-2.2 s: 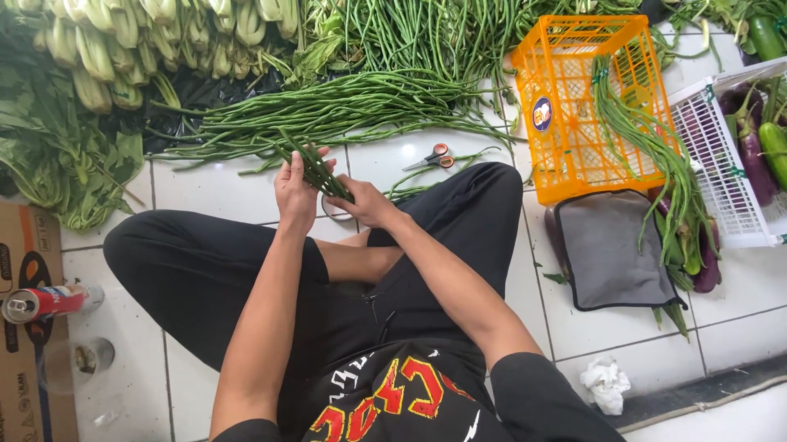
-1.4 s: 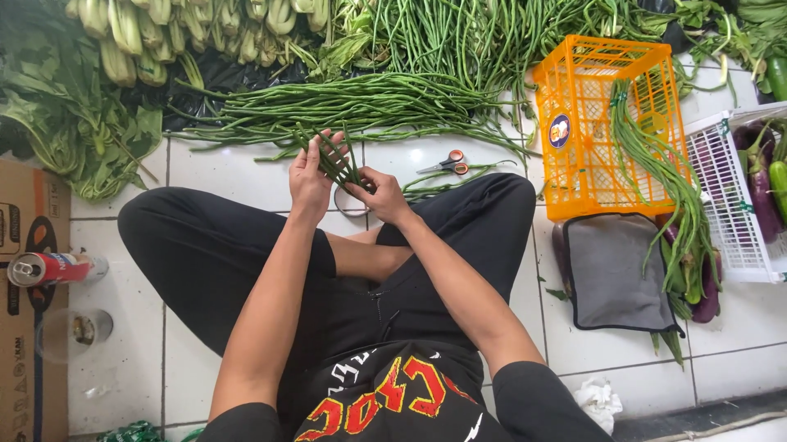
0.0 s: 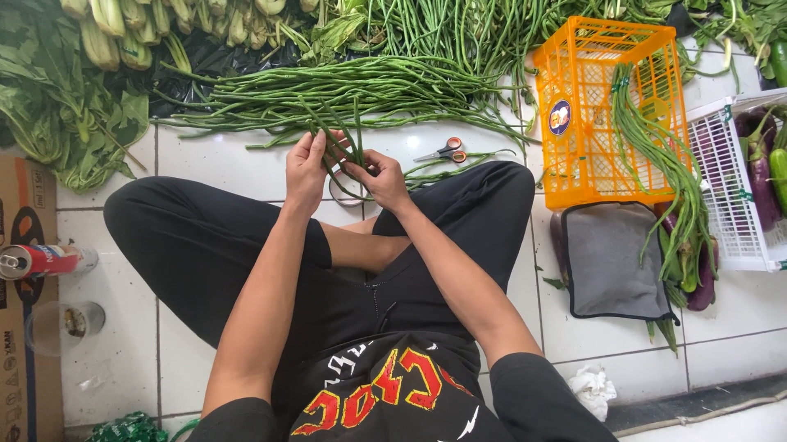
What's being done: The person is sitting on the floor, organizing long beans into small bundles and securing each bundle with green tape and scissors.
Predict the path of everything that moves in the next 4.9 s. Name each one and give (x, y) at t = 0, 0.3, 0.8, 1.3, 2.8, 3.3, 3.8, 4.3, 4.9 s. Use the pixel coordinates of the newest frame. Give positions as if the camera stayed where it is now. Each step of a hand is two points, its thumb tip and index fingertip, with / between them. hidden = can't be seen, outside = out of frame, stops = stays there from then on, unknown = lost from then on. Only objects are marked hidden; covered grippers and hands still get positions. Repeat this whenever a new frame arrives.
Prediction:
small bundle of long beans: (346, 157) (336, 160) (325, 172) (323, 167) (398, 201) (387, 209) (360, 200) (355, 193) (356, 202)
roll of green tape: (348, 189) (348, 189) (348, 189) (348, 189) (348, 189) (365, 159) (359, 151) stops
left hand: (318, 135)/(333, 131) (294, 129)/(310, 126) (293, 130)/(309, 130) (307, 131)/(320, 141) (337, 143)/(328, 172) (343, 149)/(330, 172) (319, 137)/(322, 174) (288, 133)/(296, 165) (282, 142)/(291, 162)
right hand: (345, 167)/(347, 163) (342, 169)/(345, 166) (339, 176)/(339, 169) (334, 173)/(334, 174) (419, 185)/(422, 160) (375, 170)/(371, 151) (338, 196)/(351, 199) (336, 194)/(351, 188) (352, 194)/(350, 184)

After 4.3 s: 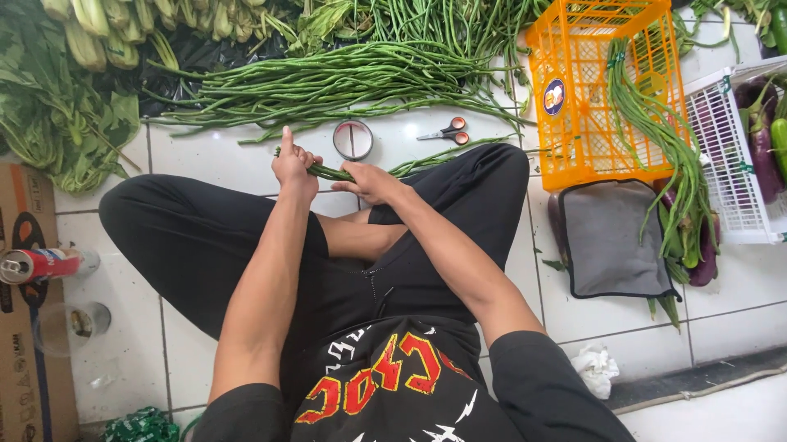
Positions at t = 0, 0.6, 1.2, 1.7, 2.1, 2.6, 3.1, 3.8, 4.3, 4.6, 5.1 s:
small bundle of long beans: (339, 176) (345, 186) (383, 190) stops
left hand: (281, 127)/(291, 158) (276, 136)/(287, 156) (279, 133)/(275, 142) (302, 126)/(300, 121) (363, 157)/(340, 115) (341, 140)/(325, 123) (331, 137)/(323, 119) (364, 162)/(328, 120) (361, 159)/(330, 130) (352, 157)/(330, 137) (361, 170)/(345, 129)
right hand: (331, 184)/(346, 178) (349, 185)/(347, 175) (355, 166)/(359, 164) (363, 156)/(364, 153) (362, 156)/(368, 161) (357, 159)/(355, 152) (356, 155)/(350, 124) (360, 156)/(369, 118) (361, 149)/(369, 117) (373, 145)/(372, 121) (375, 143)/(366, 128)

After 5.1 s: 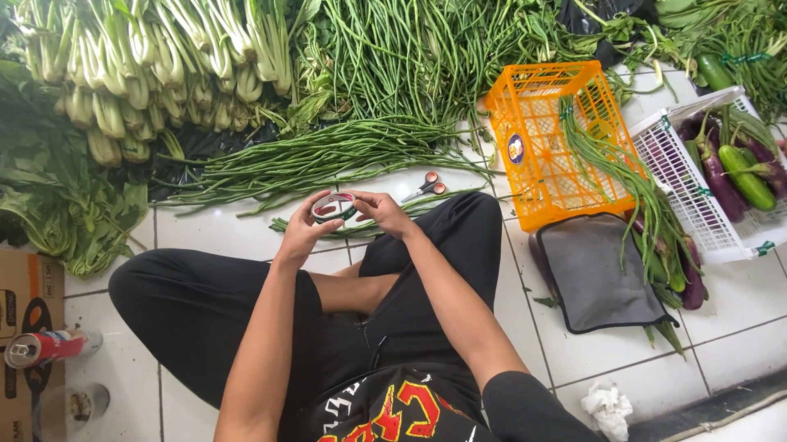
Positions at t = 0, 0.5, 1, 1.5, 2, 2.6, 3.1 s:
left hand: (343, 225)/(327, 193) (343, 223)/(321, 194) (336, 213)/(322, 193) (340, 217)/(320, 196) (337, 215)/(320, 195) (339, 216)/(320, 197) (331, 210)/(327, 198)

